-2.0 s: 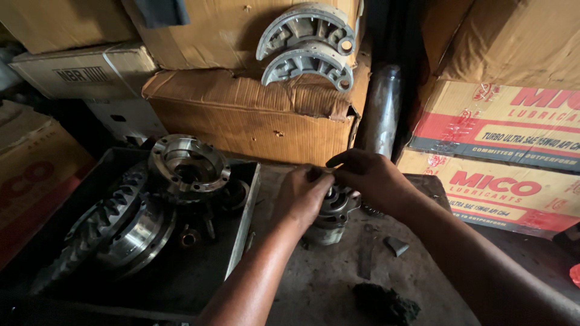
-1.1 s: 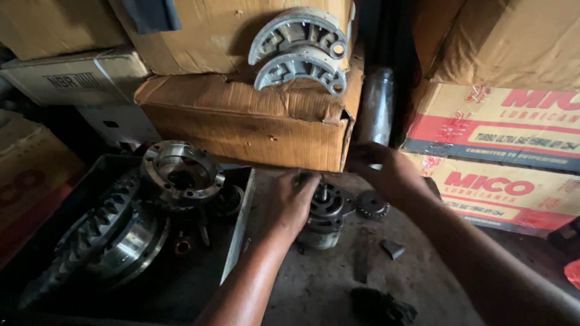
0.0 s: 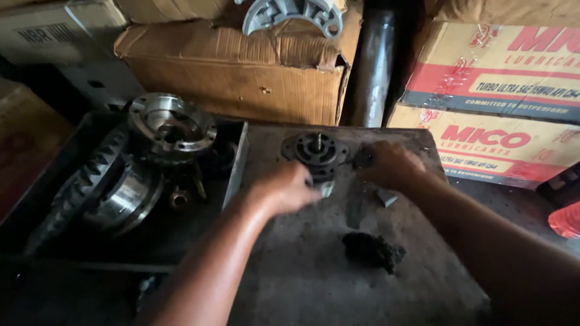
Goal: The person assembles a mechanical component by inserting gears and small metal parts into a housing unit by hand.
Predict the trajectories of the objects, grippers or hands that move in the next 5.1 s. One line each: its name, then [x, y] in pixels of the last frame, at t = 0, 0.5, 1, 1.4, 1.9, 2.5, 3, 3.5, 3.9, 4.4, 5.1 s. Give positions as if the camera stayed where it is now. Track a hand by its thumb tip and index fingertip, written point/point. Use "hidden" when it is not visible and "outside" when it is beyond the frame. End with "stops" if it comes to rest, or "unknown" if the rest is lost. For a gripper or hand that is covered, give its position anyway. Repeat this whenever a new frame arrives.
small toothed steel gear: [365, 158] [371, 139] [337, 120] [313, 116] [311, 162] [306, 157] [315, 164] [301, 153] [303, 161] [312, 152] [318, 163]
dark greasy rag: [373, 251] [373, 251] [373, 251] [373, 251] [373, 251] [349, 148] [328, 131] [341, 169] [330, 184] [322, 137] [328, 133]
left hand: [318, 197]/[312, 188] [319, 224]/[311, 217] [319, 182]/[314, 180] [304, 107]/[316, 112] [303, 121]/[318, 139] [291, 134]/[311, 141] [300, 135]/[313, 141] [287, 127]/[297, 136] [289, 136]/[304, 146] [303, 120]/[323, 136] [305, 124]/[327, 149]
right hand: [359, 177]/[365, 147] [358, 149]/[365, 136] [338, 115]/[342, 96] [338, 86]/[311, 104] [352, 159]/[352, 171] [347, 149]/[342, 140] [327, 146]/[332, 132] [347, 183]/[338, 175] [328, 196]/[316, 180] [318, 159]/[317, 131] [336, 157]/[321, 134]

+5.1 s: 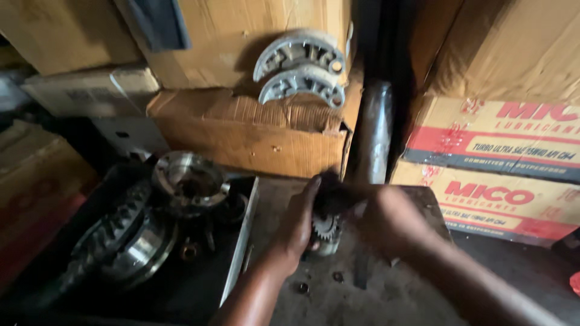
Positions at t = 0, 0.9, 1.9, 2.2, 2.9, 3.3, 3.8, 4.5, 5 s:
small toothed steel gear: [324, 220] hidden hidden [320, 199] [311, 213] [319, 202] [317, 208] [324, 220] [329, 228]
dark greasy rag: [333, 194] [325, 213] [322, 198] [337, 208] [333, 176] [328, 190] [325, 195] [322, 209] [340, 203]
left hand: [312, 182]/[332, 204] [306, 185]/[321, 193] [298, 169]/[304, 176] [307, 180]/[313, 185] [284, 174]/[284, 177] [306, 177]/[318, 182] [307, 182]/[322, 187] [301, 184]/[313, 191] [324, 183]/[329, 192]
right hand: [341, 214]/[326, 192] [321, 233]/[312, 216] [323, 226]/[332, 203] [344, 187]/[330, 196] [345, 177]/[343, 165] [330, 196]/[331, 183] [327, 198]/[324, 186] [325, 206]/[327, 198] [333, 196]/[329, 188]

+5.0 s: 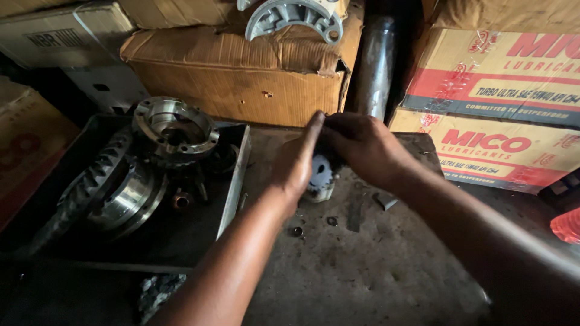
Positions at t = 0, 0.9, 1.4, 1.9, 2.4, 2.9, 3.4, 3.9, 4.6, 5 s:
small toothed steel gear: [320, 169] [321, 144] [319, 150] [318, 145] [317, 145] [314, 143] [310, 162] [298, 155] [294, 148] [287, 151]
dark greasy rag: [332, 138] [340, 158] [333, 160] [335, 161] [335, 163] [337, 151] [313, 138] [340, 129] [316, 155] [314, 152]
left hand: [316, 119]/[321, 133] [344, 141]/[345, 144] [323, 142]/[328, 138] [331, 139]/[335, 139] [333, 142]/[338, 139] [322, 134]/[331, 138] [273, 107]/[297, 123] [258, 102]/[261, 114] [267, 113]/[269, 111] [262, 113]/[266, 111]
right hand: [325, 135]/[321, 127] [333, 123]/[328, 145] [332, 126]/[324, 140] [336, 125]/[320, 141] [337, 127]/[320, 138] [345, 117]/[331, 134] [311, 143]/[306, 128] [337, 138]/[334, 121] [310, 162]/[297, 128] [314, 150]/[314, 146]

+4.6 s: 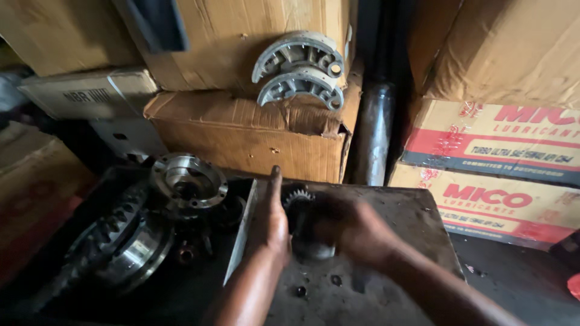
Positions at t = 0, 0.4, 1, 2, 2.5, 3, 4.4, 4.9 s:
small toothed steel gear: [298, 208] [292, 211] [296, 205] [323, 211] [325, 217] hidden [309, 202] [313, 201]
dark greasy rag: [319, 220] [317, 213] [313, 201] [329, 191] [332, 197] [320, 205] [324, 198] [312, 204]
left hand: [273, 177]/[275, 172] [269, 177]/[272, 173] [269, 168]/[282, 172] [305, 168]/[318, 174] [310, 174]/[321, 182] [293, 168]/[321, 198] [288, 172]/[311, 181] [274, 165]/[292, 174]
right hand: [314, 226]/[302, 194] [317, 212]/[317, 207] [317, 216]/[314, 193] [321, 195]/[317, 186] [318, 198]/[317, 193] [308, 213]/[304, 200] [312, 206]/[312, 192] [310, 222]/[308, 198]

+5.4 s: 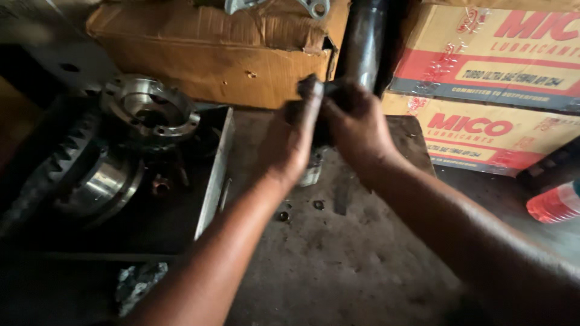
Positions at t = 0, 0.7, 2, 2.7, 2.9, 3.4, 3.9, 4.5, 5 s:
small toothed steel gear: [304, 118] hidden [306, 126] [299, 125] [297, 119] [292, 107] [299, 80] [301, 111] [309, 126]
dark greasy rag: [329, 107] [302, 126] [320, 121] [315, 113] [314, 120] [346, 93] [341, 101] [317, 88] [333, 113]
left hand: [310, 95]/[312, 116] [267, 74]/[274, 86] [304, 89]/[312, 100] [286, 78]/[292, 82] [292, 84]/[294, 83] [283, 82]/[294, 91] [292, 72]/[302, 87] [314, 126]/[309, 109] [326, 141]/[329, 119]
right hand: [316, 97]/[316, 98] [297, 125]/[294, 115] [308, 143]/[312, 106] [308, 123]/[307, 104] [311, 129]/[311, 116] [360, 82]/[354, 81] [335, 88]/[322, 90] [328, 91]/[323, 82] [335, 91]/[329, 90]

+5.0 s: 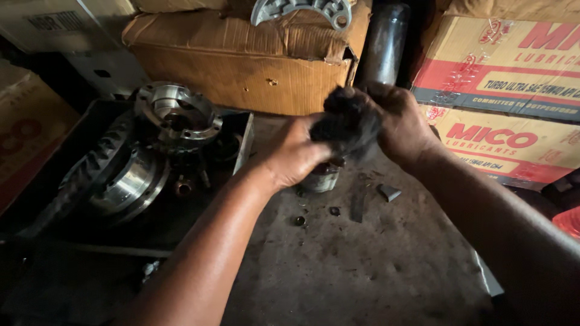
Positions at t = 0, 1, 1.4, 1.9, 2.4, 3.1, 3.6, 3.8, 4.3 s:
small toothed steel gear: [324, 134] [312, 124] [306, 120] [315, 122] [320, 112] [311, 124] [304, 110] [307, 108] [302, 105]
dark greasy rag: [349, 122] [328, 122] [324, 107] [343, 110] [360, 112] [330, 119] [328, 122] [334, 113] [338, 102]
left hand: [341, 149]/[344, 128] [355, 149]/[342, 152] [326, 139]/[318, 128] [329, 142]/[323, 122] [326, 122]/[324, 116] [304, 91]/[313, 96] [284, 81]/[304, 87] [289, 74]/[299, 81] [319, 90]/[319, 93]
right hand: [351, 101]/[345, 99] [325, 120]/[319, 101] [325, 124]/[324, 97] [353, 107]/[341, 103] [361, 94]/[348, 95] [330, 113]/[321, 115] [324, 117]/[314, 114] [321, 133]/[328, 100] [339, 117]/[338, 89]

